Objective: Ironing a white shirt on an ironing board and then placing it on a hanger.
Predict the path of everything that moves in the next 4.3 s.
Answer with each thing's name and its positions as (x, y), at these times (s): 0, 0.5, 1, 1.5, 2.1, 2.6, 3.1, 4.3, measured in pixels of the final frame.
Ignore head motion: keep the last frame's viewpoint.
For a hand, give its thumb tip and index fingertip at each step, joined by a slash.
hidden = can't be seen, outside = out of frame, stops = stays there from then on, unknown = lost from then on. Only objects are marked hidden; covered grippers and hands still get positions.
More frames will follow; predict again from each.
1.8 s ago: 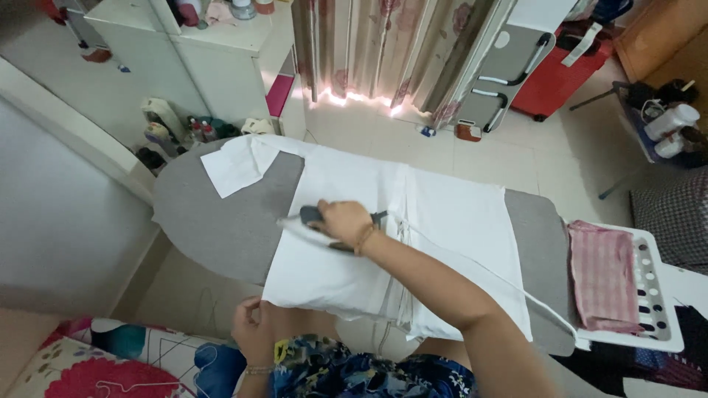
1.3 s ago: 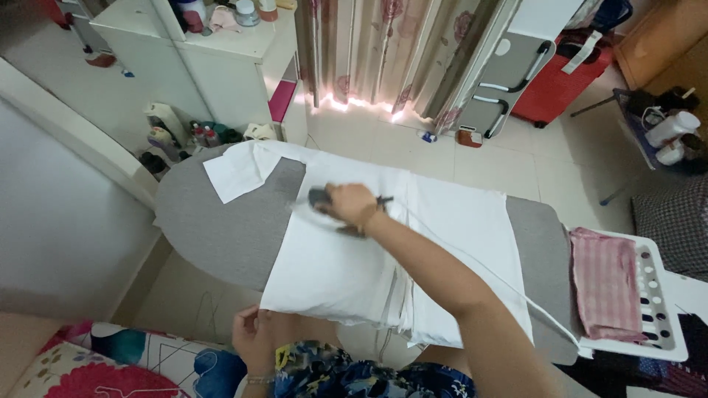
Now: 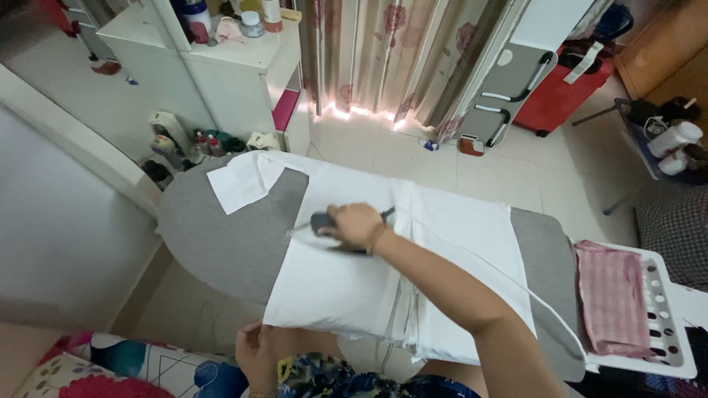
grey steam iron: (341, 230) (323, 311) (468, 278) (644, 318) (631, 310) (626, 304) stops
white shirt with ties: (398, 265) (398, 265) (398, 265) (398, 265) (398, 265) (398, 265) (398, 257) (396, 246)
left hand: (265, 320)/(263, 322) (197, 346)/(196, 350) (303, 285)/(296, 262) (362, 279)/(359, 245) (341, 265)/(337, 240) (307, 190)/(306, 182) (334, 156)/(336, 154) (281, 232)/(278, 240)
right hand: (318, 232)/(335, 219) (307, 328)/(319, 307) (469, 282)/(490, 284) (637, 287)/(665, 308) (613, 276)/(649, 278) (514, 223)/(523, 225) (508, 190)/(519, 194) (532, 268)/(535, 269)

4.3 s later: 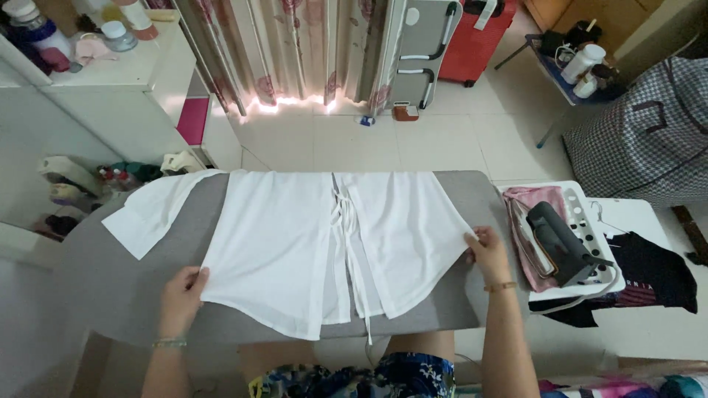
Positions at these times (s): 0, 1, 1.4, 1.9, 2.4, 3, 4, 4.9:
grey steam iron: (553, 243) (553, 243) (553, 243) (553, 243) (553, 243) (553, 243) (490, 248) (437, 308)
left hand: (205, 270)/(205, 278) (319, 331)/(320, 327) (346, 324)/(349, 315) (378, 308)/(382, 307) (375, 311)/(380, 318) (382, 318)/(385, 318) (379, 337)/(390, 324) (358, 320)/(366, 311)
right hand: (467, 235)/(471, 234) (381, 312)/(382, 312) (419, 293)/(418, 281) (463, 245)/(461, 244) (481, 251)/(480, 247) (481, 250)/(480, 247) (470, 242)/(494, 240) (420, 324)/(434, 299)

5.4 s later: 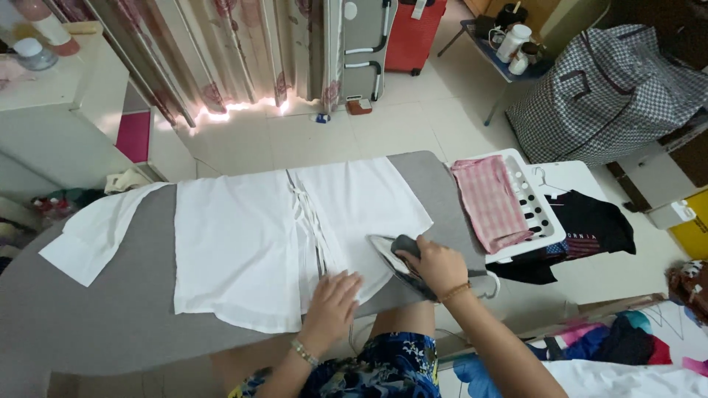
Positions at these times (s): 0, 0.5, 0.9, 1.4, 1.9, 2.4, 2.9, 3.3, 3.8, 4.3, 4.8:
grey steam iron: (418, 265) (458, 259) (393, 232) (417, 224) (454, 230) (290, 258) (285, 237) (255, 257) (282, 317) (282, 297) (224, 272)
left hand: (358, 301)/(362, 279) (367, 315)/(369, 290) (366, 315)/(369, 295) (365, 315)/(368, 296) (340, 332)/(348, 316) (194, 326)/(184, 313) (300, 327)/(296, 332) (285, 351)/(287, 354) (189, 328)/(181, 303) (179, 318)/(181, 311) (170, 331)/(169, 324)
right hand: (398, 257)/(423, 253) (444, 241)/(470, 251) (376, 221)/(398, 221) (402, 204)/(424, 212) (435, 213)/(461, 222) (270, 260)/(295, 242) (263, 237)/(287, 220) (230, 266)/(249, 243) (262, 335)/(277, 307) (267, 310)/(277, 286) (201, 283)/(218, 260)

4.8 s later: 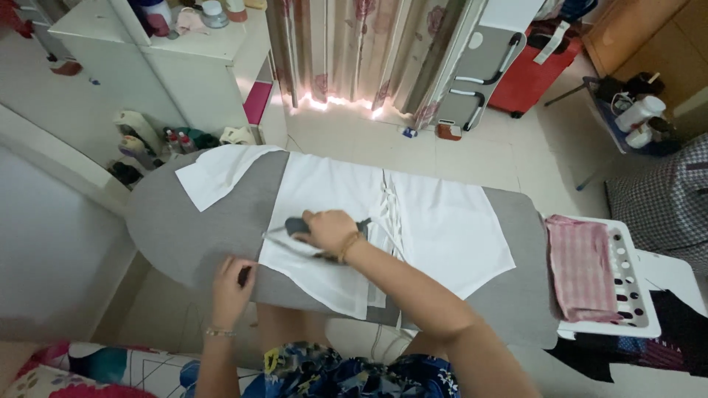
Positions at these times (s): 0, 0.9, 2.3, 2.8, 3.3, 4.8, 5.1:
grey steam iron: (314, 237) (338, 216) (320, 257) (333, 313) (381, 234) (356, 285) (364, 317)
left hand: (251, 271)/(252, 265) (266, 250)/(259, 258) (245, 248)/(247, 255) (245, 249)/(248, 254) (262, 241)/(257, 235) (259, 270)/(258, 265) (267, 264)/(266, 259)
right hand: (295, 239)/(311, 225) (320, 213)/(334, 203) (306, 262)/(314, 242) (311, 330)/(330, 309) (361, 236)/(384, 225) (333, 286)/(356, 275) (344, 319)/(356, 302)

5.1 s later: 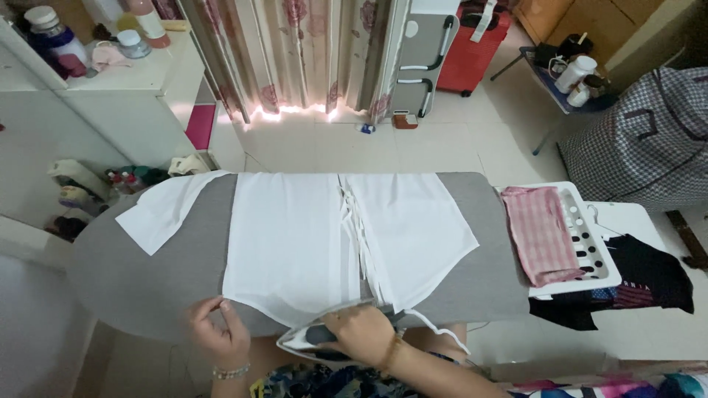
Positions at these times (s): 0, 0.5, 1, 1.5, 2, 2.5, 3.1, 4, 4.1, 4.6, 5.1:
grey steam iron: (337, 333) (408, 251) (406, 247) (433, 286) (448, 304) (462, 276) (451, 270) (448, 265) (440, 261) (400, 263) (364, 263)
left hand: (223, 302)/(223, 296) (305, 290)/(301, 274) (315, 290)/(312, 269) (325, 292)/(321, 266) (347, 302)/(351, 288) (384, 324)/(385, 322) (314, 312)/(323, 308) (339, 269)/(340, 267) (332, 271)/(333, 270) (308, 295)/(307, 297) (295, 323)/(298, 319)
right hand: (316, 340)/(327, 319) (389, 241)/(414, 238) (389, 237)/(413, 234) (417, 286)/(435, 274) (436, 313)/(439, 293) (456, 277)/(471, 261) (443, 268)/(458, 252) (442, 263)/(462, 258) (434, 262)/(452, 255) (387, 265)/(410, 254) (345, 263)/(369, 251)

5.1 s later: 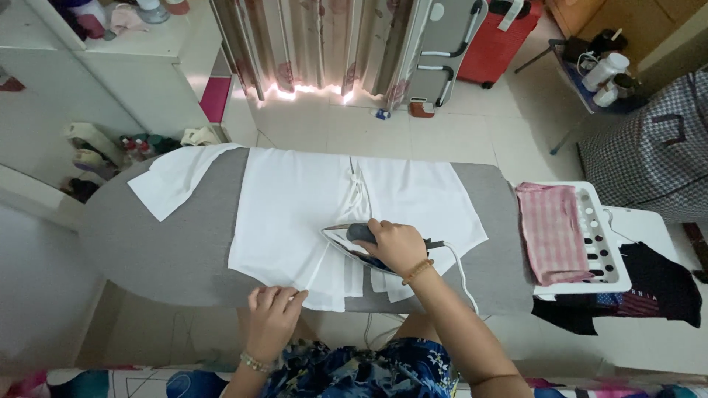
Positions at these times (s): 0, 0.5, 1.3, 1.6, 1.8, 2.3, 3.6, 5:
grey steam iron: (374, 245) (375, 247) (362, 285) (355, 292) (352, 295) (372, 297) (568, 234) (570, 238)
left hand: (301, 298)/(305, 295) (309, 320)/(312, 315) (307, 325)/(309, 324) (295, 330)/(303, 324) (270, 328)/(281, 317) (279, 296)/(281, 287) (274, 316)/(268, 323) (248, 249)/(231, 246)
right hand: (355, 245)/(379, 235) (356, 244)/(380, 233) (344, 294)/(359, 271) (337, 306)/(352, 285) (340, 316)/(350, 297) (358, 305)/(369, 297) (556, 209)/(585, 225) (547, 214)/(582, 207)

